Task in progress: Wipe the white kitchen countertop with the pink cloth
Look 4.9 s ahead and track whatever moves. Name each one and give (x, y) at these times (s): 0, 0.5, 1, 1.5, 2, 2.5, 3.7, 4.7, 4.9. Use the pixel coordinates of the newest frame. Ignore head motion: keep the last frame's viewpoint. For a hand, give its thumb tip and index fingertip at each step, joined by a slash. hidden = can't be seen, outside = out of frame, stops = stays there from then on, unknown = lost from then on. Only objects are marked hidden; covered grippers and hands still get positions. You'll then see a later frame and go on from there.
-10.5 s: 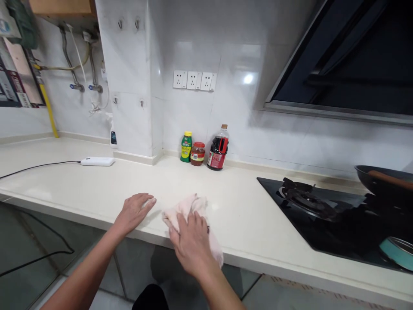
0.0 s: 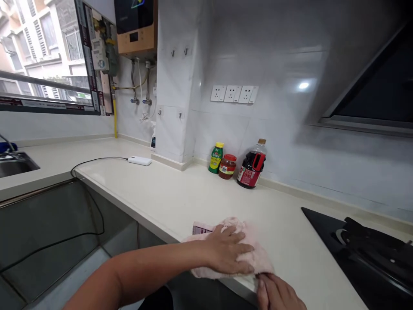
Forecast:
pink cloth: (231, 250) (129, 198) (155, 217) (237, 266) (198, 239) (210, 258) (228, 232) (200, 202) (218, 197)
left hand: (256, 275)/(254, 251) (137, 192)/(138, 192) (155, 218)/(158, 215) outside/(252, 273) (190, 206)/(192, 203) (187, 209)/(187, 203) (188, 211)/(189, 204) (185, 215)/(189, 201) (185, 220)/(189, 206)

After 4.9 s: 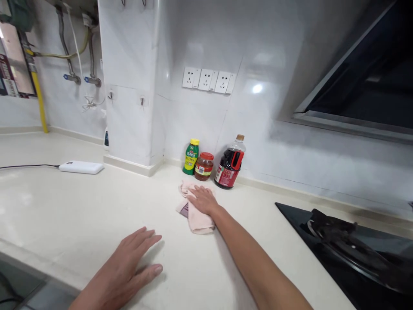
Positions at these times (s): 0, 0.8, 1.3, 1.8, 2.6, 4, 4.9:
pink cloth: (197, 208) (262, 212) (315, 298) outside outside outside outside
left hand: (154, 267)/(160, 240) (153, 259)/(155, 237) (157, 255)/(156, 234) (160, 253)/(158, 233) (156, 251)/(155, 234) (154, 248)/(154, 230) (156, 249)/(154, 230)
right hand: (186, 198)/(189, 190) (254, 205)/(257, 197) (291, 268)/(287, 248) outside outside/(387, 307) outside outside

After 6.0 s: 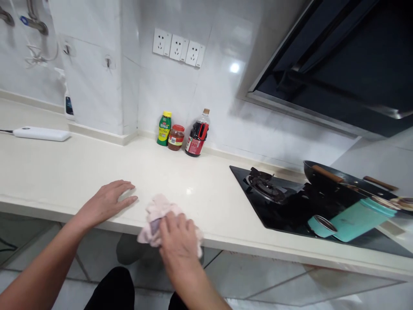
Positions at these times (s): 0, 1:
pink cloth: (165, 224) (249, 242)
right hand: (160, 232)/(160, 221) (250, 254)/(251, 237)

